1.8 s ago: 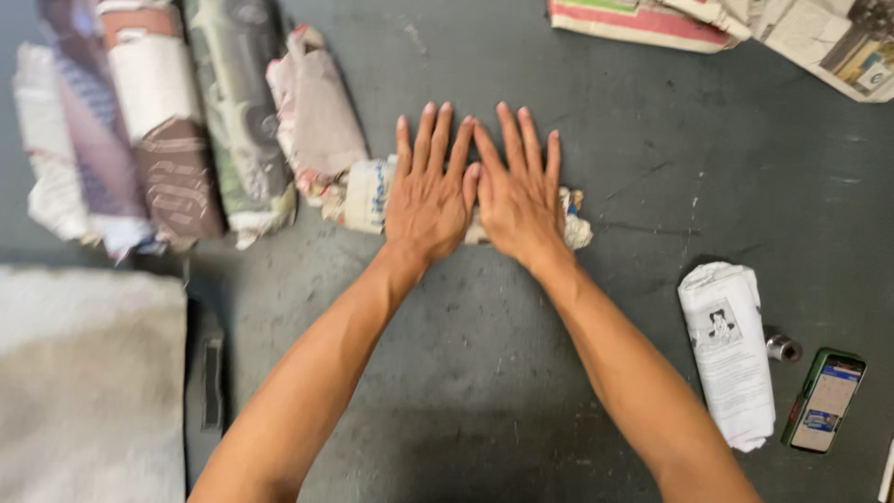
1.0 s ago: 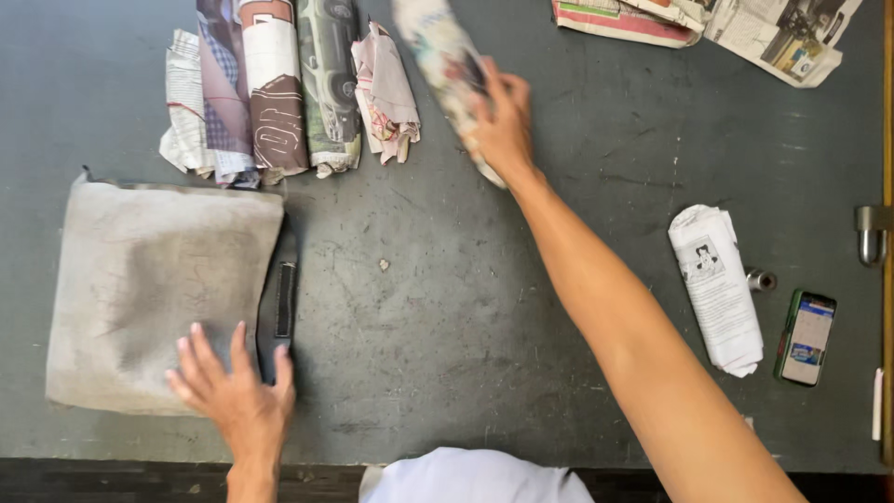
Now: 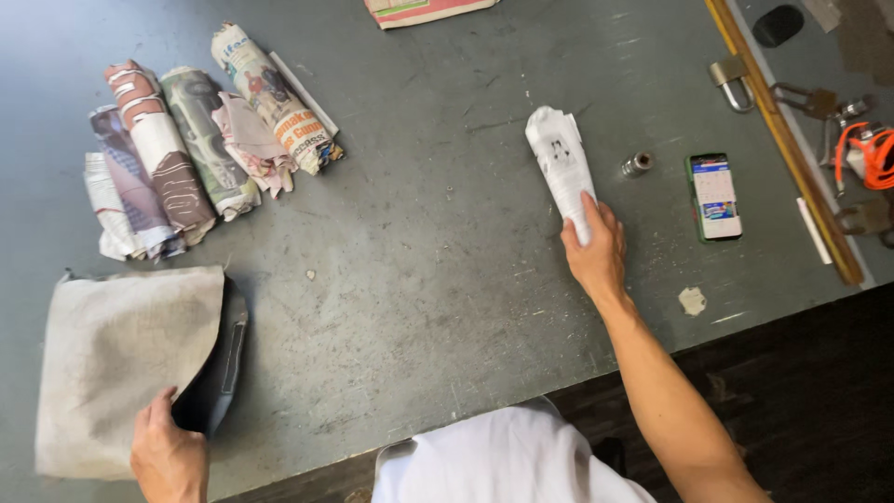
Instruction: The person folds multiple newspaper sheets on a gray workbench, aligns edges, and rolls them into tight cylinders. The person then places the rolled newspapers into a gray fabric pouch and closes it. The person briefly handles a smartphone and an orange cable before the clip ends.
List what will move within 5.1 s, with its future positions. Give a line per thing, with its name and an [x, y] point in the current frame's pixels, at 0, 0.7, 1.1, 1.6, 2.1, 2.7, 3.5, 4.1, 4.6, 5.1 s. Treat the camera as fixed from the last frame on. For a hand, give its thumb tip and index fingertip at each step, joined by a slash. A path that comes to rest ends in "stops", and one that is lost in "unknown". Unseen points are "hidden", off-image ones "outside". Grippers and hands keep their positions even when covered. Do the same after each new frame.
gray fabric pouch: [137, 372] [155, 381] stops
large white printed sheet with cartoon pictures: [563, 170] [494, 181] [417, 277] [430, 293] [425, 286] [433, 289] [428, 298] [451, 303] [431, 302] [384, 309]
white paper roll with black patch: hidden hidden hidden hidden hidden hidden hidden [528, 288] [538, 285] [571, 254]
left hand: [175, 424]/[173, 391] [331, 387]/[297, 366] [409, 318]/[407, 297] [387, 319]/[406, 310] [361, 321]/[380, 312] [360, 325]/[379, 318] [391, 332]/[381, 317] [392, 334]/[383, 319] [369, 337]/[364, 326] [342, 338]/[333, 327]
right hand: [568, 226]/[587, 196] [495, 231]/[490, 207] [447, 320]/[446, 268] [506, 280]/[457, 277] [495, 259]/[457, 259] [512, 250]/[469, 257] [437, 307]/[432, 253] [529, 291]/[521, 264] [546, 296]/[561, 244] [576, 263]/[590, 216]

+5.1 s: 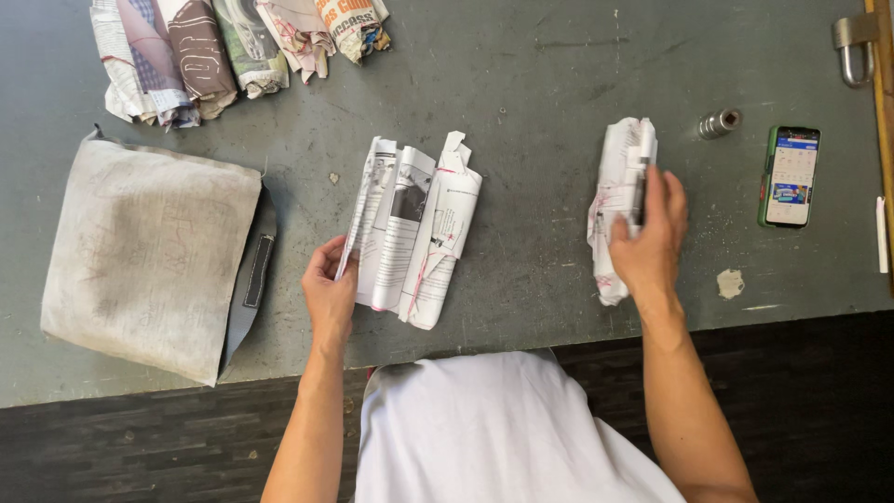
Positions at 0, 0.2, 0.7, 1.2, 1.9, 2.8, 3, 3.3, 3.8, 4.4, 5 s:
large white printed sheet with cartoon pictures: [405, 231] [416, 231] [423, 230] [386, 199] hidden hidden hidden hidden [420, 226] [424, 217] [402, 241]
large white printed sheet with dark photo and diagram: hidden hidden [463, 227] [491, 220] [436, 201] [401, 232] [403, 232] [409, 229] [547, 105] [610, 92] [611, 77]
left hand: [357, 252]/[348, 239] [377, 252]/[370, 240] [360, 235]/[375, 242] [352, 201]/[353, 187] [297, 269]/[310, 223] [440, 268]/[429, 226] [440, 269]/[429, 228] [416, 277]/[385, 241] [403, 286]/[370, 252] [422, 277]/[395, 233] [388, 270]/[376, 250]
right hand: [620, 221]/[653, 172] [520, 227]/[523, 195] [491, 243]/[506, 186] [589, 219]/[583, 193] [531, 324]/[515, 273] [452, 158]/[460, 125] [450, 157]/[458, 135] [463, 144]/[474, 136] [621, 81]/[638, 75] [605, 113]/[639, 64] [462, 213]/[473, 174]

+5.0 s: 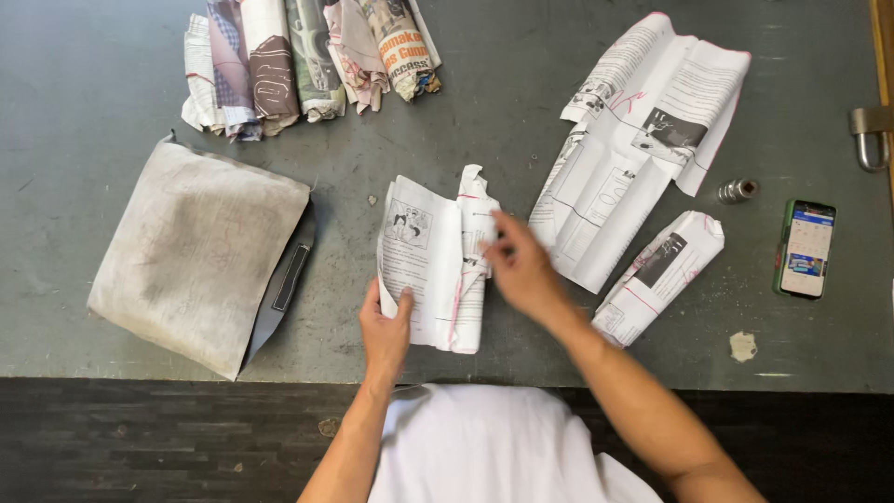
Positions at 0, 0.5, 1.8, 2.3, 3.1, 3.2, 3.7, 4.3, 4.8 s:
large white printed sheet with cartoon pictures: [426, 265] [413, 260] [427, 270] [502, 251] [476, 199] [476, 212] [501, 223] [505, 200] [508, 208]
folded printed sheet with black handwriting: hidden [479, 262] [589, 269] [612, 270] stops
left hand: [409, 291]/[400, 271] [386, 296]/[380, 276] [368, 297]/[363, 279] [467, 288]/[467, 284] [260, 94]/[245, 101] [256, 91]/[237, 90] [351, 230]/[367, 224] [380, 244]/[374, 235] [376, 235]/[375, 235]
right hand: [486, 246]/[501, 211] [491, 259]/[511, 217] [632, 268]/[660, 230] [474, 319]/[539, 235] [657, 156]/[666, 102] [662, 161]/[661, 112] [623, 199]/[620, 178] [676, 206]/[684, 189] [686, 219]/[670, 211]

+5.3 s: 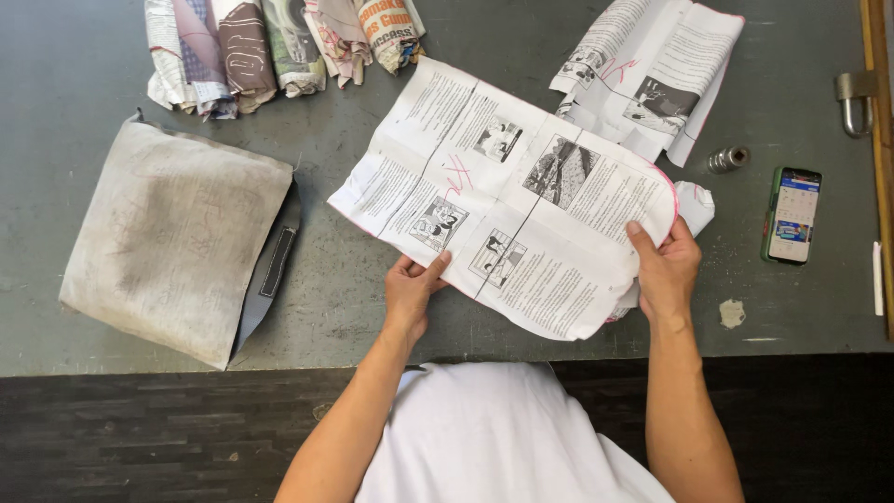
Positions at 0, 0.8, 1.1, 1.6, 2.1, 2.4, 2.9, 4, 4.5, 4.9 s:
large white printed sheet with cartoon pictures: [503, 198] [511, 240] [518, 208] [434, 214] [437, 218] [437, 218] [436, 217] [466, 202] [467, 199] [545, 116]
large white printed sheet with dark photo and diagram: [647, 84] [647, 84] [647, 84] [647, 84] [647, 84] [647, 84] [659, 95] [465, 162] [464, 171] [539, 90]
left hand: [446, 256]/[442, 249] [379, 264]/[313, 227] [384, 209]/[372, 178] [345, 251]/[342, 249] [345, 254]/[342, 252] [344, 254]/[341, 253] [343, 255]/[345, 254] [427, 250]/[361, 219] [401, 253]/[375, 224] [391, 235]/[384, 218]
right hand: [629, 225]/[638, 204] [682, 201]/[672, 181] [649, 79]/[649, 61] [429, 188]/[428, 148] [489, 160]/[500, 121] [494, 159]/[508, 119] [540, 163]/[583, 136] [455, 239]/[459, 207] [523, 187]/[570, 147] [600, 127]/[611, 109]

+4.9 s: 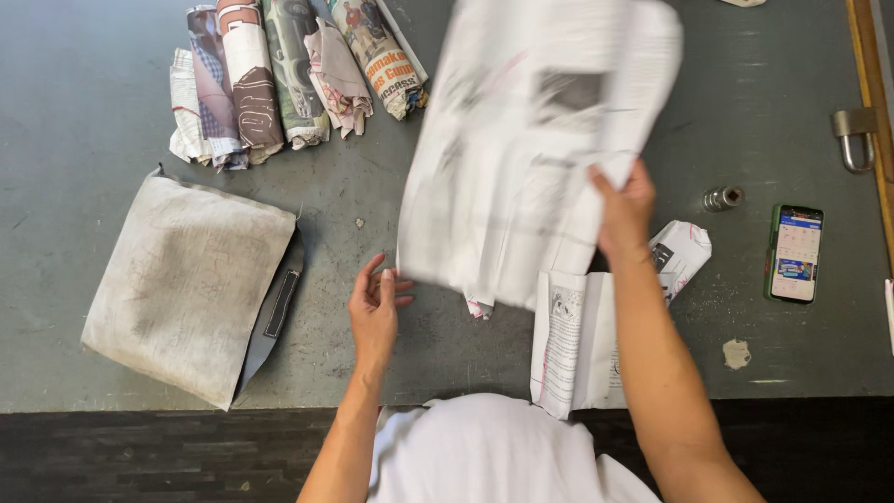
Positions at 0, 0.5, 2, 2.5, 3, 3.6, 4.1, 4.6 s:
large white printed sheet with cartoon pictures: [538, 161] [620, 146] [627, 136] stops
large white printed sheet with dark photo and diagram: [528, 140] [623, 129] [630, 113] stops
long paper strip with red markings: hidden [480, 246] [432, 252] [471, 247] [461, 255] [474, 257] [421, 232] [463, 160]
left hand: [391, 275]/[385, 258] [469, 258]/[444, 223] [374, 257]/[370, 237] [455, 311]/[460, 302] [402, 317]/[406, 310] [395, 360]/[393, 349] [320, 321]/[322, 320] [330, 249]/[339, 241]
right hand: [593, 170]/[603, 152] [676, 152]/[718, 138] [446, 281]/[448, 233] [472, 234]/[471, 217] [500, 199]/[487, 190] [521, 183]/[525, 166] [494, 155]/[495, 157] [566, 89]/[568, 82]

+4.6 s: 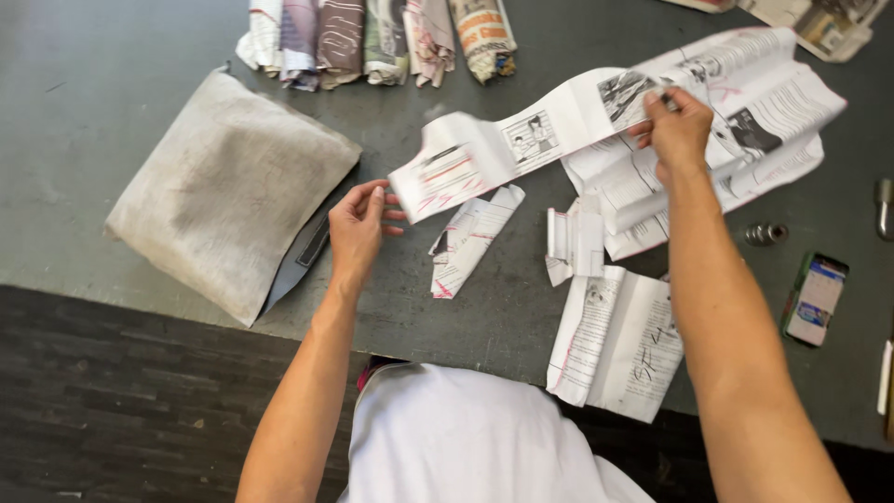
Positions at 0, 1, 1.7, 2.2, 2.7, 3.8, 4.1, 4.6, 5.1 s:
gray fabric pouch: [235, 196] [235, 196] [235, 196] [235, 196] [235, 196] [235, 196] [241, 208] [236, 179] [278, 209]
white paper roll with black patch: [705, 280] [705, 280] [736, 220] hidden hidden hidden hidden hidden hidden
folded printed sheet with black handwriting: [617, 342] [590, 330] [682, 315] [680, 146] [672, 145] stops
long paper strip with red markings: [524, 140] [578, 147] stops
small folded paper bundle with red marks: [472, 240] [468, 251] [625, 204] [625, 204] hidden hidden hidden hidden hidden
small whitish newspaper roll: [260, 36] [260, 36] [260, 36] [260, 36] [261, 6] [309, 50] [378, 88] [399, 284] [300, 271]
purple patterned newspaper roll: [299, 42] [299, 42] [299, 42] [299, 42] [299, 42] [330, 35] [394, 66] [410, 300] [312, 249]
left hand: [381, 193]/[389, 187] [478, 266]/[454, 239] [503, 254]/[480, 226] [350, 318]/[330, 299] [268, 63]/[243, 36] [304, 91]/[293, 61] [273, 295]/[329, 247] [158, 243]/[169, 183] [255, 292]/[247, 219]
right hand: [647, 93]/[649, 88] [634, 324]/[669, 326] [724, 294]/[750, 284] [690, 178]/[745, 161] [403, 98]/[399, 85] [320, 70]/[342, 37] [365, 76]/[381, 56] [391, 254]/[369, 273] [267, 204]/[301, 180]

